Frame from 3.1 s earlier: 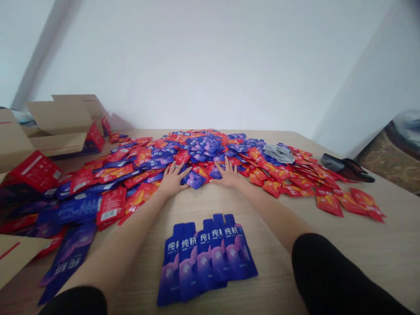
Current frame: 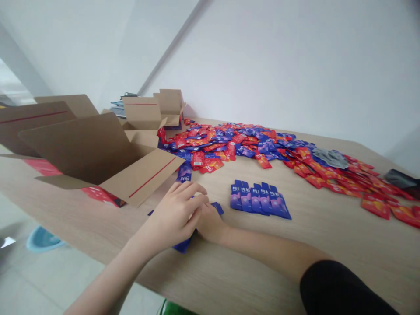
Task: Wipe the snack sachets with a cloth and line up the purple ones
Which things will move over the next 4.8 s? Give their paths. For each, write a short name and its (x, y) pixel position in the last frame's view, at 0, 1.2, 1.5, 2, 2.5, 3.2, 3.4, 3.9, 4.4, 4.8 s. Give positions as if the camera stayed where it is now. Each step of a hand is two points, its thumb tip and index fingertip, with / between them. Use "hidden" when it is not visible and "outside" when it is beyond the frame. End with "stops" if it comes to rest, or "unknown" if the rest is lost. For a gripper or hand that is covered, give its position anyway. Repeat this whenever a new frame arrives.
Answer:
row of five purple sachets: (259, 199) (251, 176) (252, 177) (252, 177) (252, 177) (250, 170) (247, 166) stops
left hand: (200, 207)/(210, 208) (250, 187)/(254, 175) (245, 163)/(248, 151) (241, 151)/(244, 144) (240, 148)/(243, 141) (250, 174)/(255, 169) (248, 170)/(252, 165) stops
right hand: (191, 220)/(182, 213) (252, 180)/(252, 170) (260, 161)/(266, 148) (252, 152)/(257, 143) (252, 148)/(258, 140) (254, 171)/(253, 164) (252, 167)/(251, 161) (267, 158)/(264, 154) (278, 142)/(280, 138) (262, 166)/(264, 162)

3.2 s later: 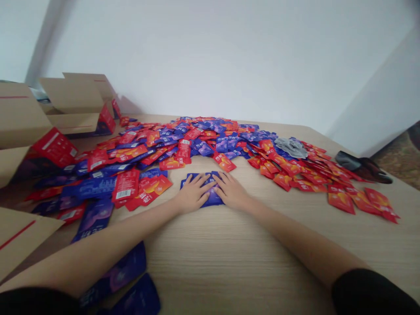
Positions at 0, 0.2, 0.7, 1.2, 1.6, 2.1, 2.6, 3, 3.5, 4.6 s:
row of five purple sachets: (207, 190) (203, 184) stops
purple spouted sachet: hidden hidden (228, 178) (228, 178) (229, 178) (236, 181) (217, 185) (223, 182) (223, 183) (227, 181)
right hand: (213, 189)/(213, 176) (211, 182)/(210, 171) (229, 163)/(226, 158) (240, 141)/(241, 135) (224, 177)/(227, 169) (234, 191)/(235, 179) (213, 193)/(215, 180) (227, 172)/(221, 167) (216, 150)/(220, 146) (228, 185)/(223, 177)

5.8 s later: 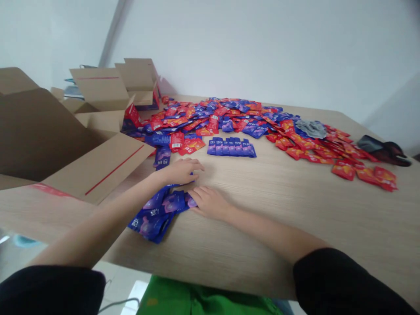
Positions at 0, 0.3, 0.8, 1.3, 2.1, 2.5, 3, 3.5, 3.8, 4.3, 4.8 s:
purple spouted sachet: (189, 200) (215, 203) (263, 137) (254, 148) stops
purple spouted sachet: hidden hidden hidden hidden (172, 181) (208, 167) (267, 141) (261, 149) stops
left hand: (199, 176)/(203, 173) (208, 174)/(213, 173) (243, 149)/(248, 143) (244, 155)/(248, 149) (183, 165)/(188, 168) (208, 149)/(212, 152) (253, 147)/(258, 144) (252, 149)/(255, 147) (256, 151)/(256, 147) (253, 152)/(255, 147) (235, 140)/(239, 135)
right hand: (190, 209)/(189, 197) (232, 206)/(223, 202) (265, 145)/(260, 136) (250, 150)/(250, 149) (187, 185)/(183, 176) (218, 170)/(211, 168) (272, 145)/(267, 139) (265, 153)/(258, 147) (266, 155)/(257, 150) (256, 156)/(258, 146) (264, 156)/(264, 144)

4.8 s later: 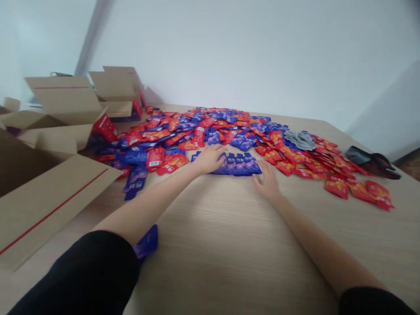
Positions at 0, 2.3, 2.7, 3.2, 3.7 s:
purple spouted sachet: (136, 180) hidden (235, 173) (284, 161) (261, 163)
left hand: (221, 158)/(226, 152) (149, 145)/(150, 145) (238, 183)/(236, 180) (259, 163)/(260, 163) (252, 169)/(255, 164)

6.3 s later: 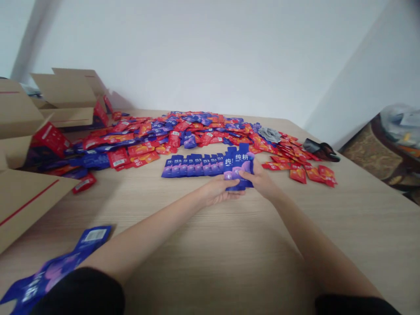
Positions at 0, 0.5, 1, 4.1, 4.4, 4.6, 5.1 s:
pair of purple sachets: (239, 168) (251, 170) (244, 158) (247, 164) stops
left hand: (242, 178)/(245, 179) (254, 187)/(254, 185) (232, 166)/(236, 162) (157, 162)/(158, 168) (161, 166)/(160, 169) (159, 165)/(154, 163) (165, 169)/(166, 163)
right hand: (237, 170)/(238, 155) (253, 165)/(251, 160) (240, 151)/(241, 149) (178, 171)/(172, 169) (183, 167)/(177, 167) (186, 162)/(180, 162) (185, 151)/(188, 142)

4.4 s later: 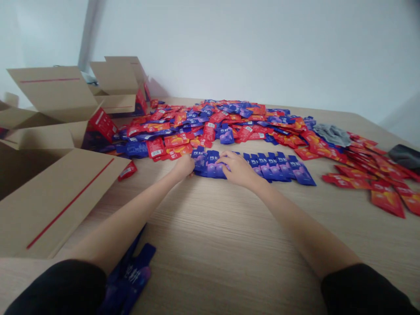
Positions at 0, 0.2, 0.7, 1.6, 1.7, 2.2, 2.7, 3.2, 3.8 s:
purple spouted sachet: (226, 135) (226, 135) (224, 134) (198, 162) (197, 161) (193, 164) (193, 164) (193, 164) hidden
purple spouted sachet: hidden hidden hidden hidden hidden hidden (123, 251) (131, 252) (200, 159)
left hand: (198, 160)/(196, 163) (196, 160)/(190, 156) (202, 165)/(202, 158) (189, 168)/(197, 166) (189, 168)/(197, 166) (168, 168)/(175, 169) (133, 219)/(143, 219) (146, 207)/(156, 207) (202, 170)/(208, 165)
right hand: (224, 166)/(216, 165) (228, 161)/(220, 159) (222, 146)/(225, 136) (201, 172)/(197, 165) (200, 174)/(198, 166) (189, 187)/(181, 177) outside/(93, 278) (155, 237)/(147, 237) (216, 161)/(211, 158)

